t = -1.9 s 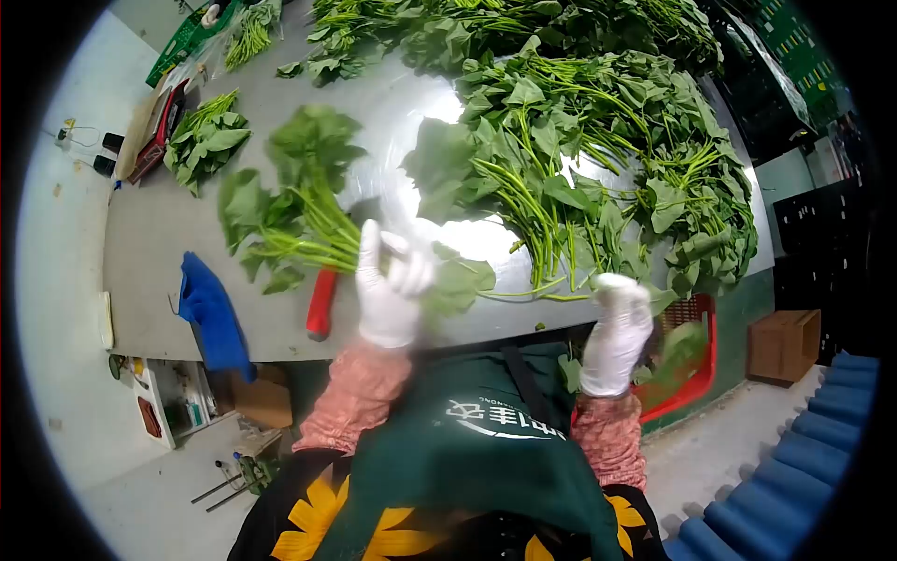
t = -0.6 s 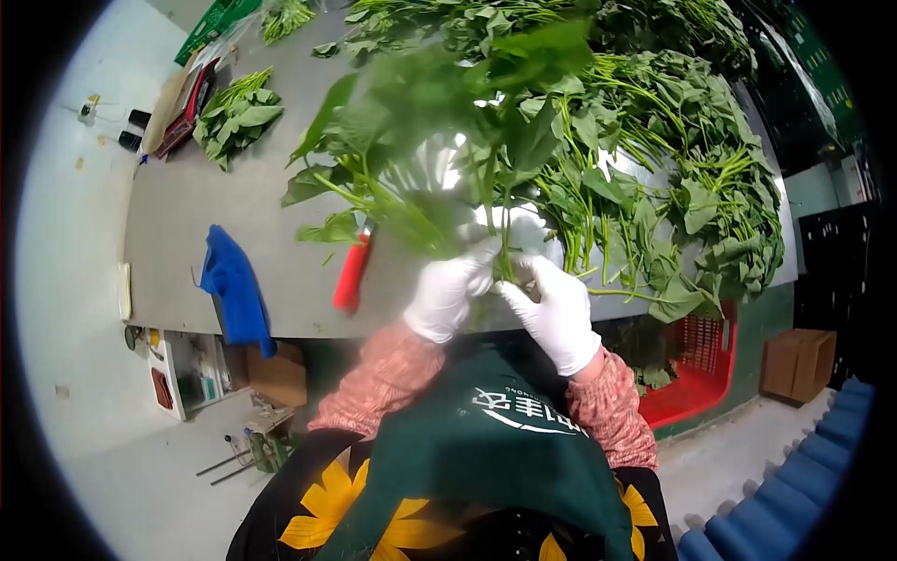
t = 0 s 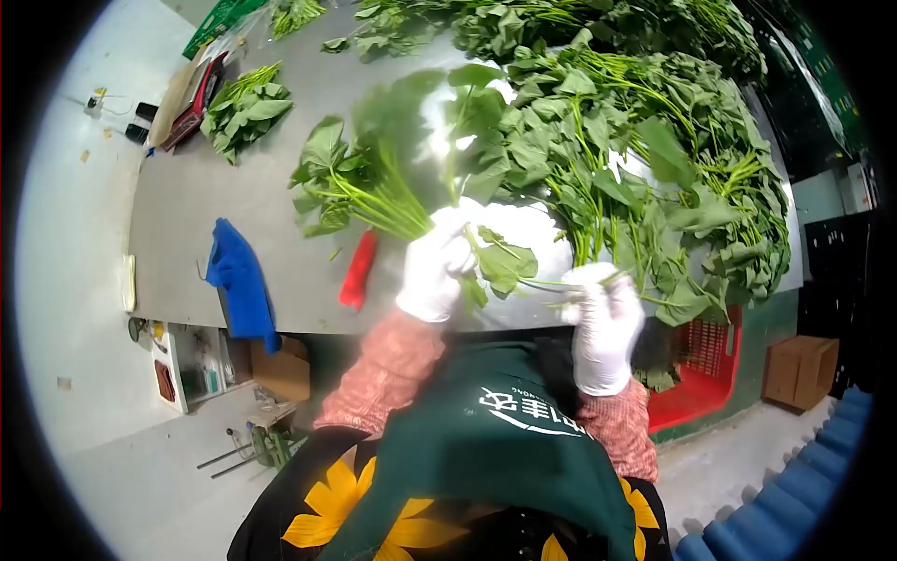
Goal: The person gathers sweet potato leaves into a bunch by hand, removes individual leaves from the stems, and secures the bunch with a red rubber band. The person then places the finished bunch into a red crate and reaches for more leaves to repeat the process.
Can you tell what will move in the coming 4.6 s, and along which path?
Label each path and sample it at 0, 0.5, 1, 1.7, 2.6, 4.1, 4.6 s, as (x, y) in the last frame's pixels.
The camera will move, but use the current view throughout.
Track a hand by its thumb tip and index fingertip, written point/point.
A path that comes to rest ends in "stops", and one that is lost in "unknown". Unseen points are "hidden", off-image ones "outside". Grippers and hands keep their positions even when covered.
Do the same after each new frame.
bunch of sweet potato leaves: (381, 175) (391, 170) (441, 169) (408, 161) (463, 180) (481, 182) (465, 184)
long sweet potato stem: (455, 161) (458, 150) (515, 165) (474, 163) (557, 183) (569, 198) (532, 198)
left hand: (459, 212)/(467, 215) (458, 215)/(473, 218) (498, 241)/(509, 253) (466, 227)/(476, 235) (535, 280)/(549, 288) (535, 283)/(545, 294) (517, 264)/(520, 280)
right hand: (582, 279)/(583, 268) (565, 299)/(563, 269) (555, 208)/(545, 195) (572, 268)/(575, 249) (571, 157)/(573, 152) (634, 130)/(640, 112) (564, 212)/(571, 190)

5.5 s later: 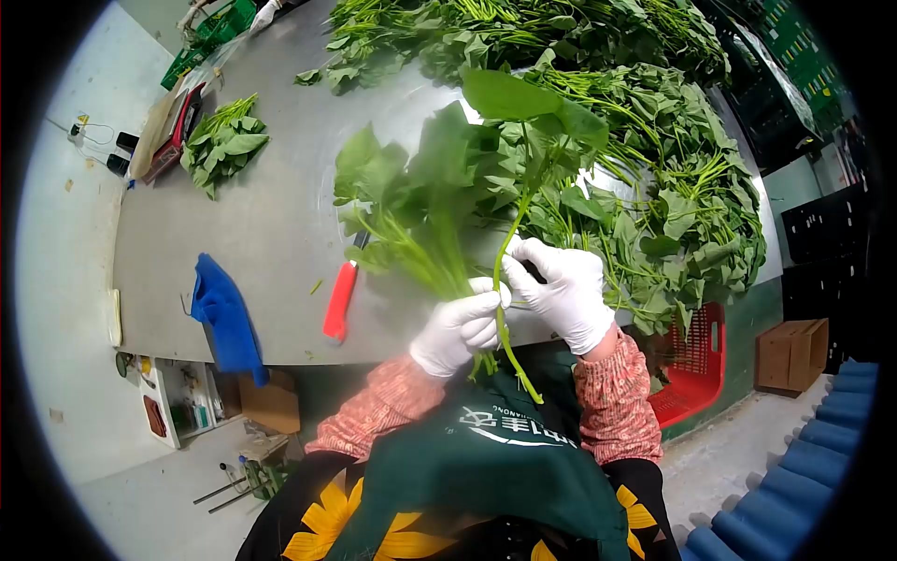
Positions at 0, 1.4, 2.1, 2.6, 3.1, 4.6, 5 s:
bunch of sweet potato leaves: (416, 217) (365, 206) (380, 217) (381, 220) (400, 202) (458, 229) (461, 229)
left hand: (494, 290)/(503, 303) (452, 250)/(455, 254) (477, 270)/(481, 264) (465, 261)/(475, 264) (469, 264)/(478, 265) (515, 313)/(514, 289) (516, 313)/(516, 287)
right hand: (511, 260)/(520, 263) (576, 247)/(582, 239) (508, 299)/(509, 293) (526, 267)/(513, 257) (643, 292)/(623, 260) (583, 268)/(562, 249) (577, 286)/(567, 253)

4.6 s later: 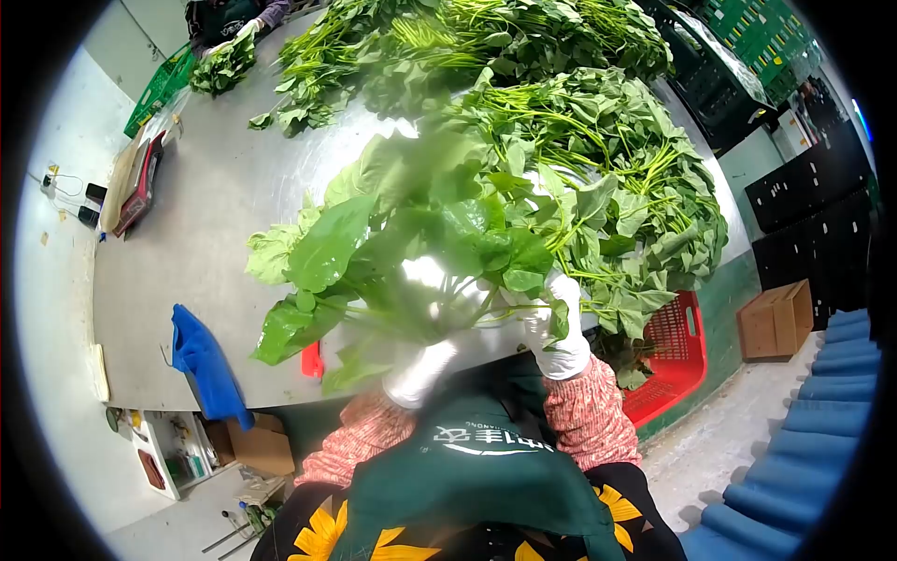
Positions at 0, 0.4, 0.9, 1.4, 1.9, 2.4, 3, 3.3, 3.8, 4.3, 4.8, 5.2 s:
bunch of sweet potato leaves: (406, 259) (409, 259) (421, 326) (397, 254) (407, 254) (379, 253) (383, 253) (385, 254) (376, 248) (371, 248) (351, 254) (364, 275)
left hand: (471, 332)/(468, 310) (472, 332)/(469, 307) (477, 343)/(476, 328) (466, 327)/(471, 327) (468, 328)/(475, 331) (436, 300)/(455, 321) (447, 308)/(454, 309) (426, 307)/(456, 317) (440, 309)/(455, 316) (432, 305)/(447, 302) (425, 300)/(444, 298) (464, 308)/(472, 315)
right hand: (528, 281)/(507, 266) (522, 300)/(509, 270) (525, 337)/(511, 293) (487, 291)/(480, 266) (463, 289)/(472, 286) (447, 354)/(444, 340) (424, 285)/(440, 270) (436, 270)/(449, 272) (474, 234)/(487, 188) (450, 316)/(441, 292) (551, 285)/(564, 272) (676, 328)/(674, 323)

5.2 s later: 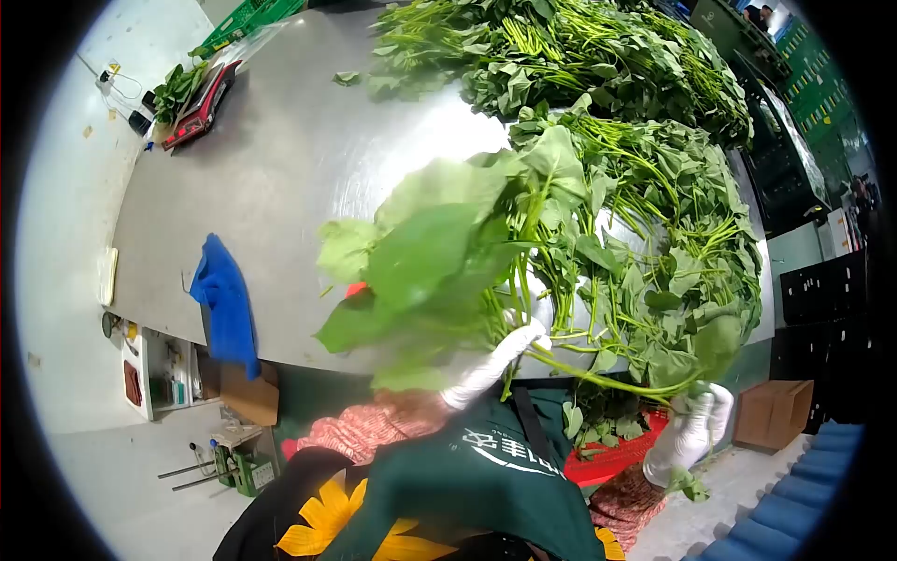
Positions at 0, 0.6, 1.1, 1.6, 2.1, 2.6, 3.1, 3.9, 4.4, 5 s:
bunch of sweet potato leaves: (442, 266) (450, 272) (448, 263) (490, 294) (498, 289) (506, 282) (542, 302) (375, 231) (390, 225) (465, 211)
left hand: (533, 327)/(536, 335) (537, 346)/(536, 329) (519, 331)/(520, 322) (553, 357)/(555, 346) (546, 349)/(547, 337) (523, 321)/(522, 312) (528, 340)/(527, 329) (507, 318)/(526, 300) (487, 298)/(497, 293) (544, 287)/(554, 287)
right hand: (708, 395)/(707, 390) (584, 388)/(604, 358) (676, 351)/(676, 359) (695, 345)/(714, 321) (650, 325)/(655, 303) (647, 332)/(655, 333) (647, 326)/(660, 325) (634, 336)/(644, 319) (634, 297)/(635, 292) (614, 332)/(605, 322)

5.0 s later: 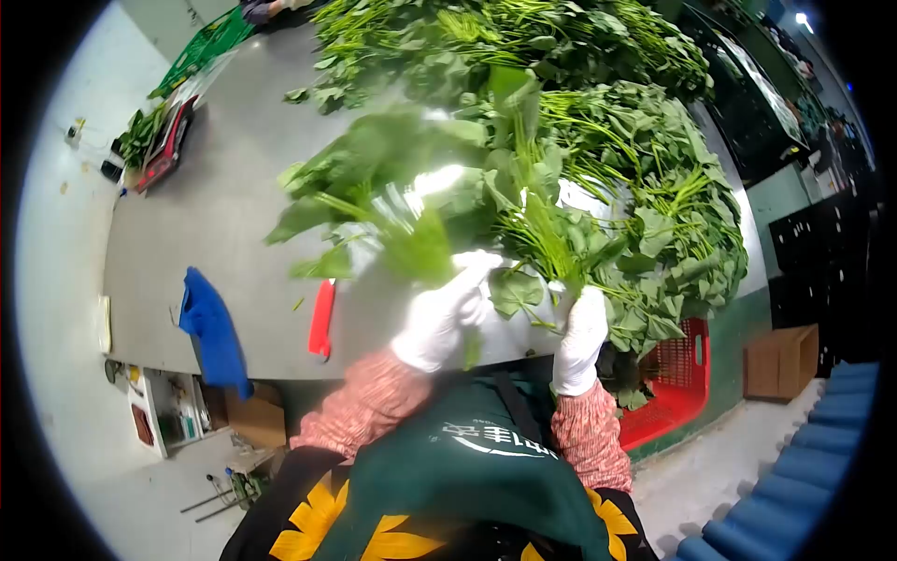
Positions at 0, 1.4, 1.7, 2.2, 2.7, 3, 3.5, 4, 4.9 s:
bunch of sweet potato leaves: (392, 203) (380, 217) (414, 222) (359, 221) (364, 224) (391, 229) (322, 223) (353, 222) (362, 234)
left hand: (482, 265)/(495, 264) (456, 276)/(468, 283) (474, 310)/(485, 298) (434, 265)/(448, 271) (458, 287)/(477, 284) (467, 298)/(490, 274) (417, 272)/(437, 266) (436, 270)/(451, 267) (438, 277)/(453, 276)
right hand: (573, 301)/(564, 293) (524, 307)/(525, 288) (479, 274)/(491, 263) (513, 353)/(519, 324) (490, 345)/(490, 339) (513, 312)/(513, 300) (557, 276)/(565, 271) (566, 275)/(579, 264) (548, 312)/(555, 296)

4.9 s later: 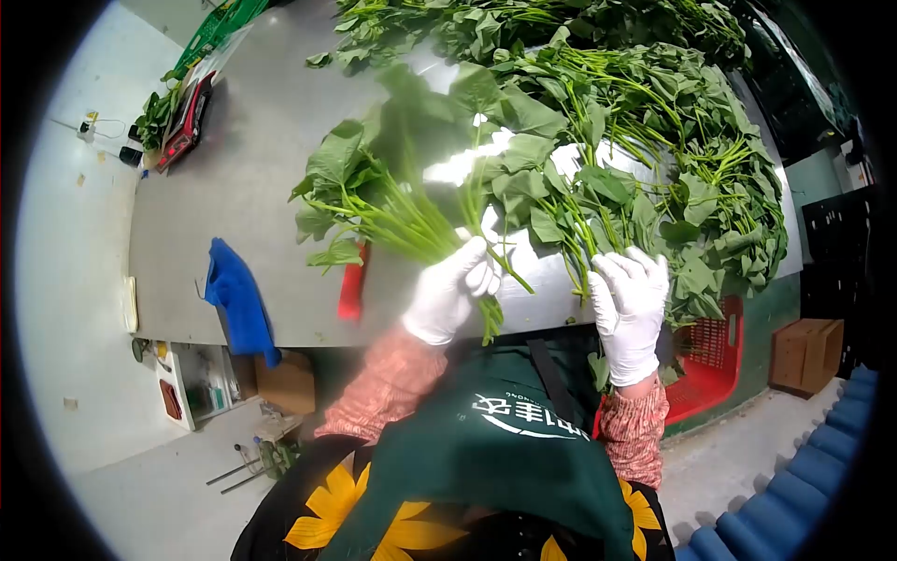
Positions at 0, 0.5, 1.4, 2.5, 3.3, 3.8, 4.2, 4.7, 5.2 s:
bunch of sweet potato leaves: (392, 189) (367, 184) (328, 189) (416, 181) (380, 180) (339, 190) (387, 187) (387, 176) (394, 188)
left hand: (477, 236)/(493, 236) (448, 220)/(459, 223) (454, 231)/(461, 234) (490, 235)/(491, 227) (430, 221)/(446, 218) (427, 232)/(433, 227) (479, 240)/(482, 232) (442, 223)/(451, 224) (484, 254)/(495, 257)
right hand: (595, 277)/(602, 261) (708, 263)/(685, 271) (607, 254)/(608, 251) (498, 339)/(489, 334) (651, 272)/(638, 242) (545, 235)/(550, 226) (514, 265)/(527, 266) (592, 269)/(592, 260) (528, 267)/(522, 248)

